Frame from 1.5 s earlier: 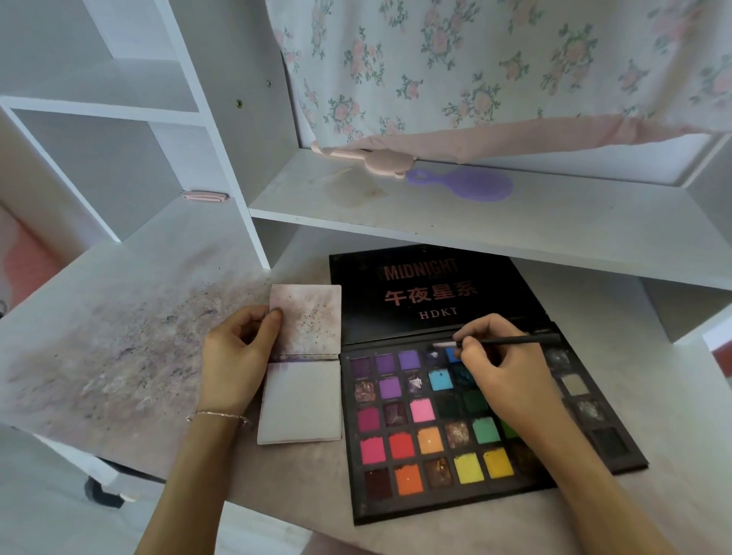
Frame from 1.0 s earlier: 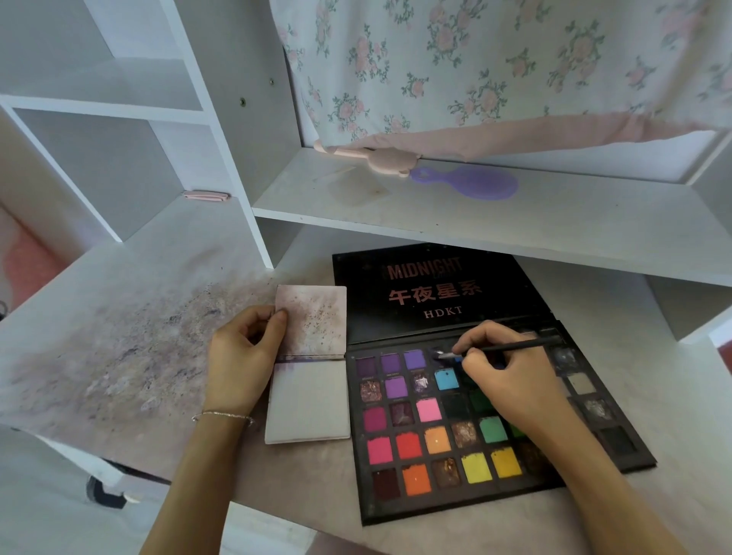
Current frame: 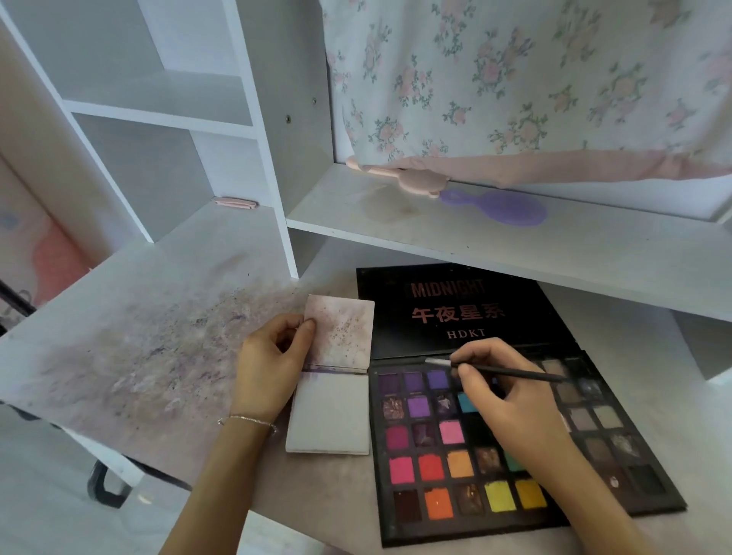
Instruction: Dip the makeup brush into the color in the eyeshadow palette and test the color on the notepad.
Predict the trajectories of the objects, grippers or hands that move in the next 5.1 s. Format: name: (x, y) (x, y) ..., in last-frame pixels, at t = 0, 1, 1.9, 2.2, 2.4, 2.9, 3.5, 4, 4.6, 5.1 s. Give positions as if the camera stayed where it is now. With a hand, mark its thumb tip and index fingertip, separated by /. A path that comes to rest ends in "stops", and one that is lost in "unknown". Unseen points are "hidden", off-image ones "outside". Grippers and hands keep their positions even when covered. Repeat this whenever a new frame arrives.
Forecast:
black-handled makeup brush: (496, 370) (378, 374) (378, 375) (379, 376) (377, 376) (384, 368) (494, 344) (554, 351) (545, 351) (555, 350)
right hand: (453, 365)/(448, 364) (352, 372)/(345, 375) (353, 373)/(346, 377) (352, 374)/(345, 378) (351, 374)/(344, 376) (357, 364)/(349, 365) (461, 337)/(450, 326) (516, 351)/(511, 360) (510, 352)/(506, 365) (519, 350)/(512, 356)

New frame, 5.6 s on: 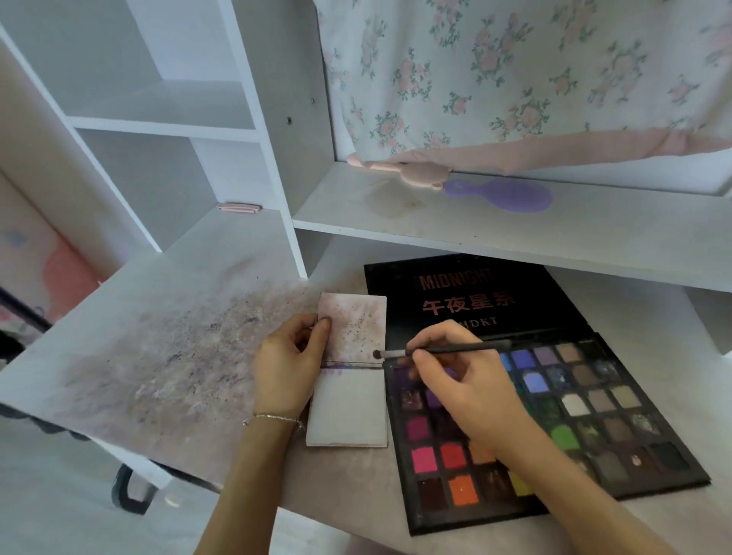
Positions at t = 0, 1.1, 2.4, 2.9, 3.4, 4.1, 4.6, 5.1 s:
black-handled makeup brush: (441, 349) (397, 362) (405, 353) (526, 343) (583, 329) (586, 332) (448, 352) (412, 367)
right hand: (410, 350)/(406, 353) (371, 365)/(369, 369) (378, 353)/(373, 353) (487, 342)/(473, 331) (548, 335)/(541, 345) (549, 335)/(543, 344) (414, 350)/(413, 355) (382, 366)/(380, 372)

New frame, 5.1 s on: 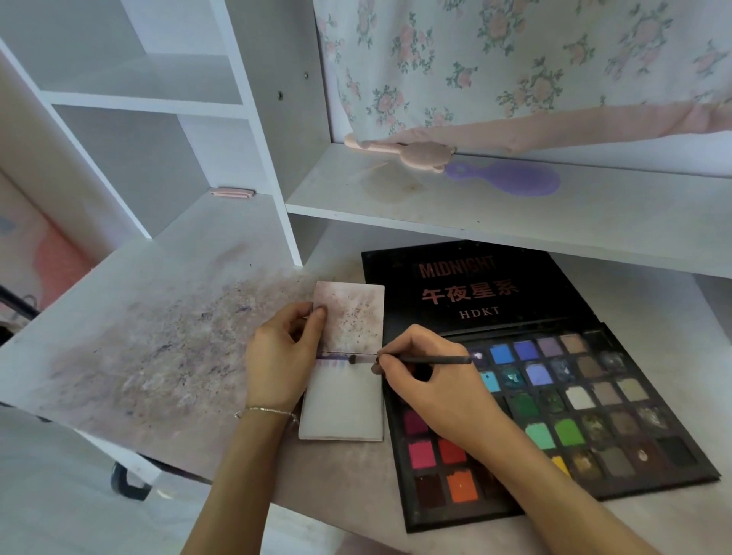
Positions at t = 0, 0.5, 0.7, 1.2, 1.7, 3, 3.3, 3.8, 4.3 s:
black-handled makeup brush: (411, 359) (405, 362) (405, 365) (406, 364) (406, 363) (653, 337) (634, 336) (627, 337) (622, 330)
right hand: (379, 358)/(377, 364) (374, 362)/(373, 366) (372, 364)/(372, 369) (374, 363)/(374, 369) (375, 362)/(375, 368) (601, 333)/(593, 333) (589, 333)/(582, 337) (584, 334)/(578, 339) (570, 330)/(567, 335)

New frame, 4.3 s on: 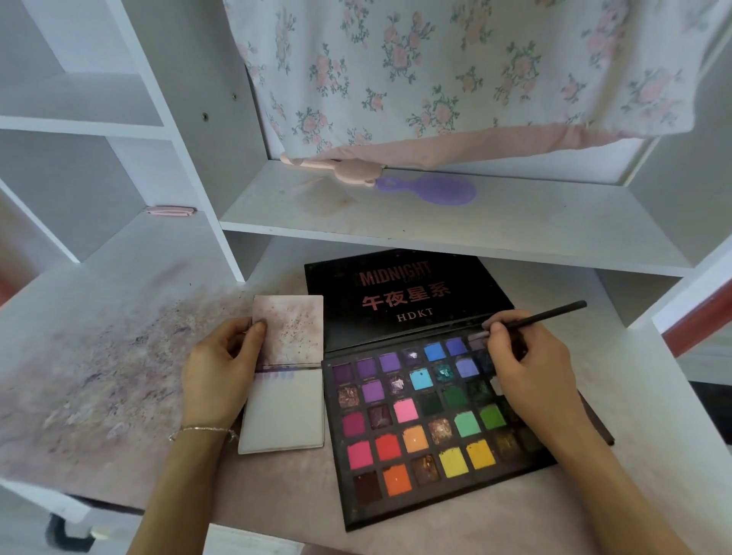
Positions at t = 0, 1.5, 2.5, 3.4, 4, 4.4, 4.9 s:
black-handled makeup brush: (527, 320) (345, 355) (344, 353) (396, 333) (563, 336) (559, 335) (555, 334)
right hand: (489, 324)/(483, 328) (316, 361)/(318, 367) (317, 359)/(318, 366) (361, 331)/(347, 333) (525, 325)/(518, 317) (522, 331)/(512, 325) (521, 332)/(510, 328)

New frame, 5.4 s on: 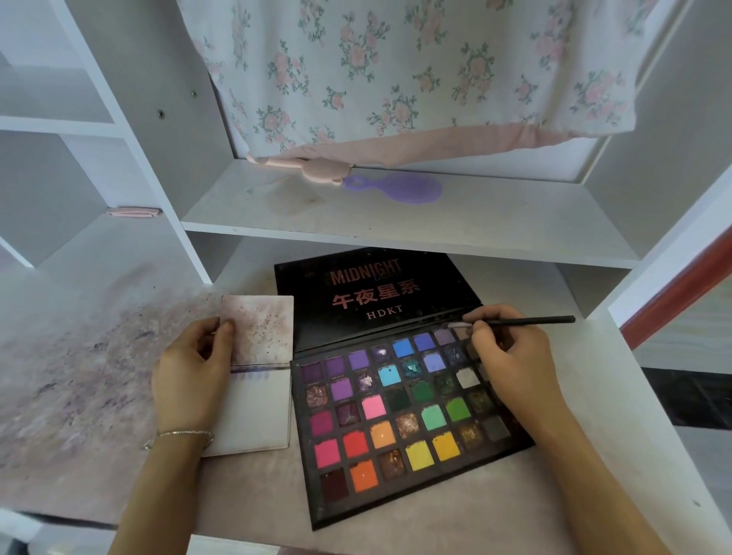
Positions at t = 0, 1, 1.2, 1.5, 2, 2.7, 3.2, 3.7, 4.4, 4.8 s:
black-handled makeup brush: (512, 322) (324, 350) (321, 353) (322, 352) (321, 353) (341, 339) (489, 323) (540, 318) (540, 319) (446, 326)
right hand: (472, 321)/(463, 319) (297, 357)/(296, 365) (296, 359)/(295, 367) (296, 359)/(297, 366) (296, 361)/(296, 368) (312, 341)/(296, 335) (455, 320)/(446, 312) (514, 313)/(503, 312) (509, 316)/(502, 319) (410, 332)/(407, 332)

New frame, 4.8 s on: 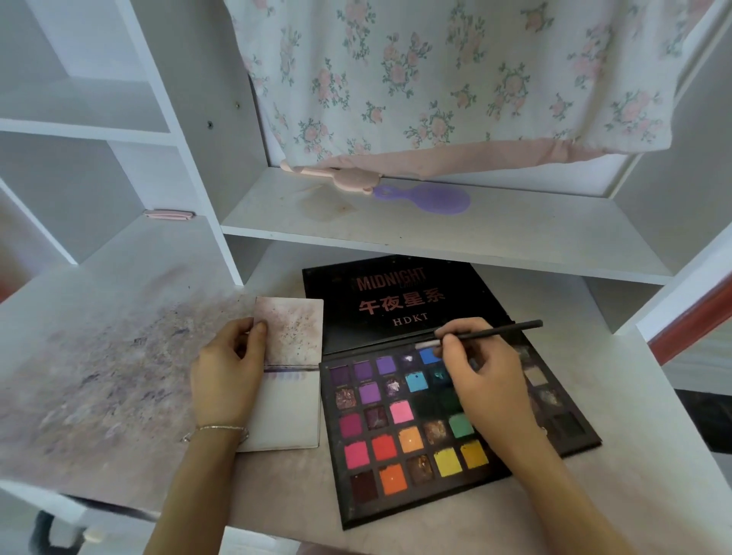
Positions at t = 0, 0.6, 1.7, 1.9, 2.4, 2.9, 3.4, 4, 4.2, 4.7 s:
black-handled makeup brush: (476, 334) (360, 359) (358, 359) (358, 362) (380, 346) (438, 382) (415, 367) (389, 365) (388, 364) (383, 371)
left hand: (258, 322)/(258, 319) (256, 321)/(257, 317) (258, 321)/(260, 321) (257, 321)/(259, 320) (256, 321)/(259, 319) (240, 389)/(229, 361) (275, 436)/(268, 418) (274, 435)/(267, 416) (276, 435)/(268, 416) (266, 449)/(265, 427)
right hand: (438, 339)/(437, 339) (334, 365)/(330, 369) (334, 365)/(328, 369) (334, 368)/(327, 373) (353, 349)/(339, 343) (401, 378)/(390, 381) (386, 368)/(372, 372) (358, 375)/(349, 387) (358, 374)/(349, 385) (357, 376)/(343, 382)

